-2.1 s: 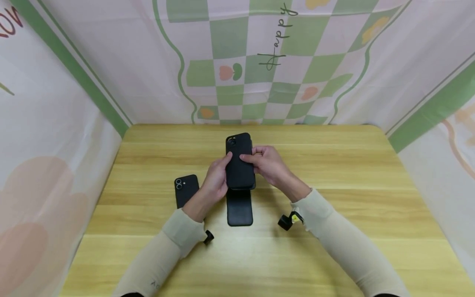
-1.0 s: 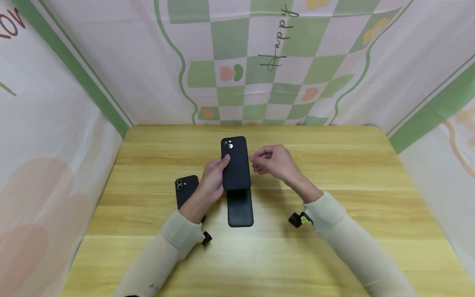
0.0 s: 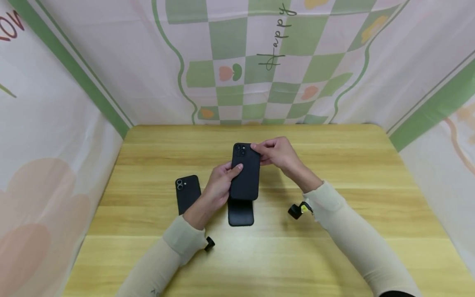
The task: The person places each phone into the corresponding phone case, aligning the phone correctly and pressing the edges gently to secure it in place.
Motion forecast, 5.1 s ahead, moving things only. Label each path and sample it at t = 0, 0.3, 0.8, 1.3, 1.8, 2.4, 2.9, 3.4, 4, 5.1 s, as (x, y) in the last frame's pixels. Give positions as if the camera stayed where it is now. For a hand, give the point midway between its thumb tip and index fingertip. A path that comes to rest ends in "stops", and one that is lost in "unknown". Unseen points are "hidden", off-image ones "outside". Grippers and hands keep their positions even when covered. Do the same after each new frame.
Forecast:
black phone in a black case: (245, 172) (245, 172) (246, 173) (246, 174) (249, 178) (239, 163) (241, 164) (246, 170) (248, 177) (246, 171)
left hand: (254, 162) (255, 163) (255, 164) (256, 167) (257, 169) (245, 157) (246, 158) (245, 160) (248, 162) (241, 154)
right hand: (261, 148) (262, 149) (263, 150) (263, 151) (263, 154) (259, 161) (260, 166) (265, 171) (267, 176) (276, 170)

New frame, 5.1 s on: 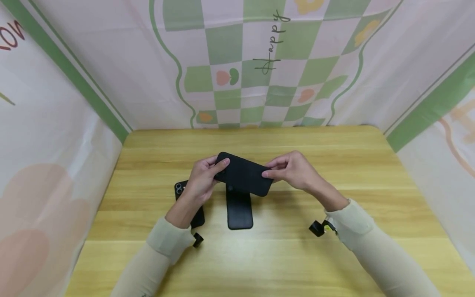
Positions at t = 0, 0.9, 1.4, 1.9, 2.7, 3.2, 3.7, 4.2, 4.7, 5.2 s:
black phone in a black case: (243, 174) (250, 187) (250, 183) (246, 173) (246, 172) (246, 172) (246, 173) (244, 163) (243, 164) (248, 180)
left hand: (239, 158) (251, 174) (256, 174) (249, 163) (248, 162) (247, 162) (248, 163) (245, 155) (243, 158) (256, 174)
right hand: (273, 173) (279, 179) (274, 171) (276, 172) (275, 168) (277, 168) (278, 172) (279, 165) (278, 168) (269, 177)

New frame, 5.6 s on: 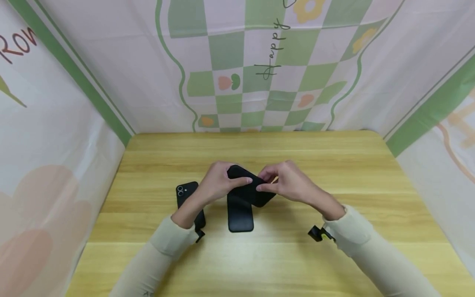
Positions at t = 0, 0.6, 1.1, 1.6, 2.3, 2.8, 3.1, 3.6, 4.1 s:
black phone in a black case: (251, 186) (254, 171) (262, 176) (272, 185) (280, 198) stops
left hand: (259, 180) (257, 168) (264, 176) (276, 183) (280, 197) (279, 199) (280, 197) (278, 193) (281, 193)
right hand: (267, 187) (274, 176) (280, 180) (290, 186) (296, 199) stops

